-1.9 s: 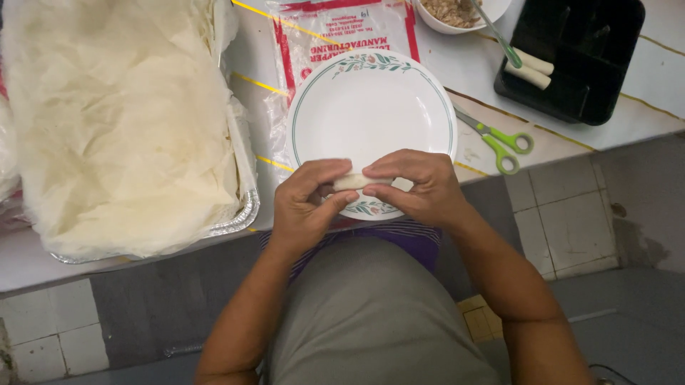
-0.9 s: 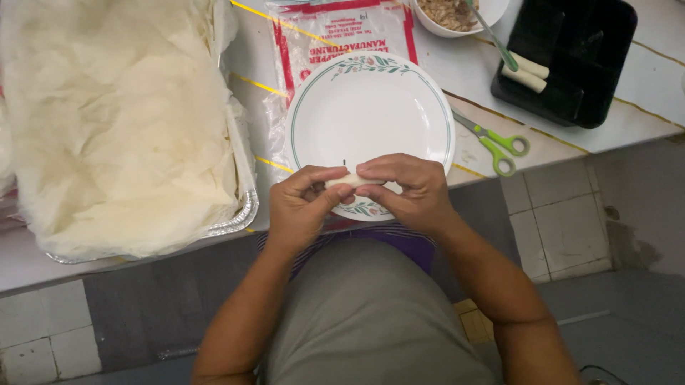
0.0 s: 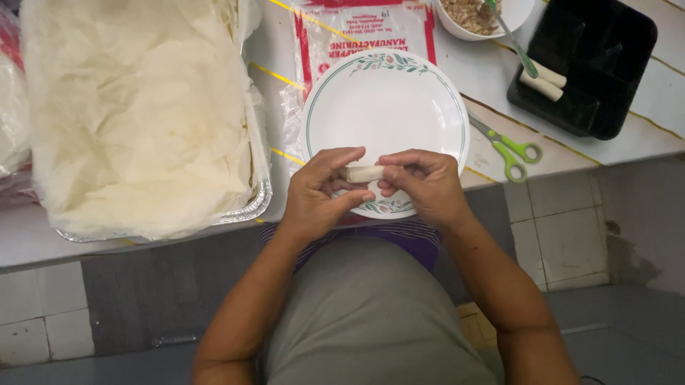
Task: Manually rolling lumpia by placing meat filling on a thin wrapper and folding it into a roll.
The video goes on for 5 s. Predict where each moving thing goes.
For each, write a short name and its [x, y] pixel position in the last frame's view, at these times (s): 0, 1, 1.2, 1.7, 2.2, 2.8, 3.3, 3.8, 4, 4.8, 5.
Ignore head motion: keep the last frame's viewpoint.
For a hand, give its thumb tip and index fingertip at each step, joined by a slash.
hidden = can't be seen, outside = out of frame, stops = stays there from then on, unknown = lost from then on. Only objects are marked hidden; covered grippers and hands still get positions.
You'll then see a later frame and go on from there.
rolled lumpia: [369, 173] [366, 180] [363, 177] [359, 179] [358, 183] [359, 185] [357, 176] [364, 180] stops
left hand: [372, 194]/[361, 151] [375, 193]/[367, 165] [380, 189]/[366, 164] [378, 181]/[367, 162] [373, 178]/[366, 166] [377, 181]/[372, 171] [376, 185]/[366, 165] [371, 187]/[364, 157] [371, 187]/[365, 162] [359, 188]/[349, 167] [363, 191]/[355, 165]
right hand: [384, 172]/[382, 160] [386, 175]/[376, 171] [385, 167]/[379, 157] [367, 185]/[367, 172] [362, 180]/[360, 177] [363, 182]/[363, 181] [355, 213]/[377, 154] [363, 191]/[367, 170] [366, 192]/[367, 172] [373, 197]/[377, 170] [375, 192]/[380, 166]

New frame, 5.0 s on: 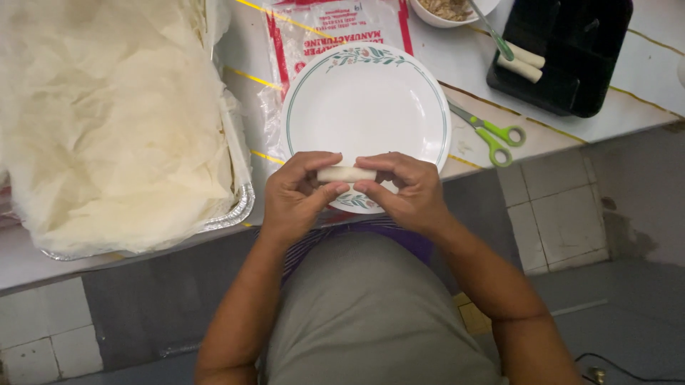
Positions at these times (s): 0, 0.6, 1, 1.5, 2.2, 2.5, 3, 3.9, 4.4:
rolled lumpia: [347, 174] [349, 174] [351, 175] [347, 174] [409, 178] [503, 137] [541, 74] [547, 64] [547, 63]
left hand: [346, 186]/[337, 161] [348, 185]/[343, 164] [351, 181]/[348, 166] [348, 180]/[343, 166] [394, 182]/[396, 167] [425, 175]/[414, 121] [439, 160]/[430, 119] [455, 148]/[441, 117] [455, 148]/[442, 118]
right hand: [358, 187]/[361, 160] [363, 184]/[381, 151] [367, 180]/[379, 171] [364, 192]/[389, 159] [412, 189]/[413, 175] [504, 146]/[510, 136] [534, 84]/[543, 72] [565, 72]/[560, 66] [590, 65]/[586, 58]

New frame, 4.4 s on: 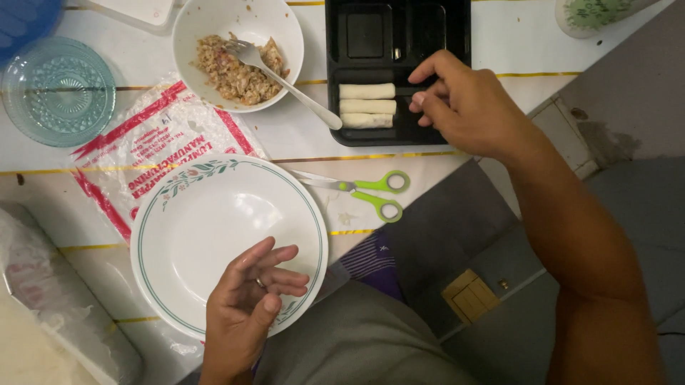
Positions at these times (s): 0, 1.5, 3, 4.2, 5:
left hand: [277, 295]/[269, 240] [265, 305]/[258, 251] [273, 305]/[266, 251] [267, 311]/[259, 260] [248, 327]/[243, 284]
right hand: [418, 97]/[415, 84] [411, 96]/[405, 80] [421, 89]/[424, 76] [430, 169]/[426, 166] [296, 278]/[299, 272]

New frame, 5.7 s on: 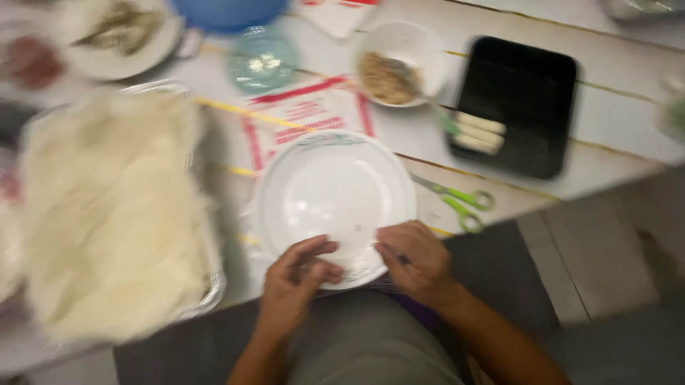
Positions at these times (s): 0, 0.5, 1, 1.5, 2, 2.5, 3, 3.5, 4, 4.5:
left hand: [323, 264]/[325, 240] [289, 296]/[292, 267] [135, 366]/[116, 346] outside [35, 322]/outside [43, 262]/outside [62, 271]/[27, 236] [30, 231]/outside [116, 176]/[111, 162] [135, 176]/[120, 168]
right hand: [377, 245]/[379, 239] [343, 265]/[342, 261] [319, 276]/[317, 269] [320, 271]/[320, 266] [321, 270]/[319, 264] [317, 280]/[315, 274] [322, 279]/[319, 272] [302, 274]/[300, 267] [298, 267]/[295, 259] [293, 273]/[289, 264]

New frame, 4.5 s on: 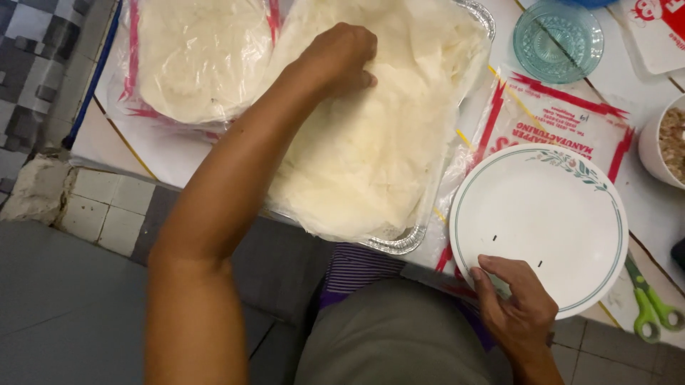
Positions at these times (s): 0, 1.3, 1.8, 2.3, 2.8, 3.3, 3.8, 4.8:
thin translucent lumpia wrapper: [380, 80] [455, 127] [590, 193] outside outside [641, 237] [604, 241] [557, 292]
left hand: [374, 84]/[365, 67] [485, 63]/[500, 17] [583, 141]/[570, 88] [589, 249]/[596, 166] [630, 226]/[620, 181] [574, 228]/[570, 177] [591, 242]/[623, 166] [558, 297]/[577, 261]
right hand: [476, 269]/[484, 260] [432, 263]/[534, 203] [601, 216]/[611, 202] outside outside outside [629, 247]/[627, 236] outside

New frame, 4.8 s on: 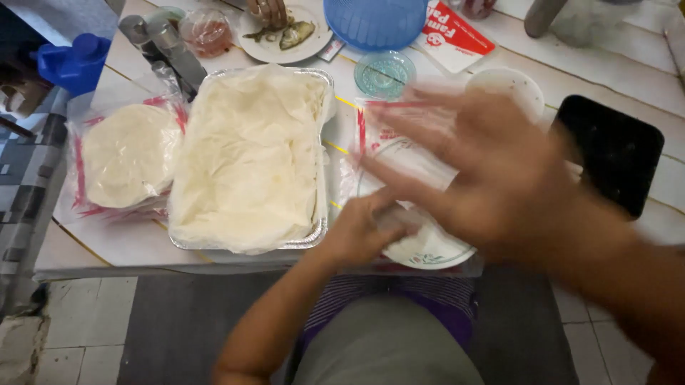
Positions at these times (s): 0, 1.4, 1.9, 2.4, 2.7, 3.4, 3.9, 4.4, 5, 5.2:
thin translucent lumpia wrapper: [412, 227] [383, 253] [384, 251] [380, 249] [374, 250] [365, 250] [365, 254] [362, 248] [414, 186] [425, 199]
left hand: [412, 229]/[416, 201] [382, 260]/[385, 234] [383, 258]/[388, 232] [378, 255]/[384, 229] [374, 254]/[377, 229] [366, 254]/[369, 229] [366, 255]/[370, 230] [363, 251]/[367, 224] [405, 204]/[416, 192] [444, 238]/[451, 229]

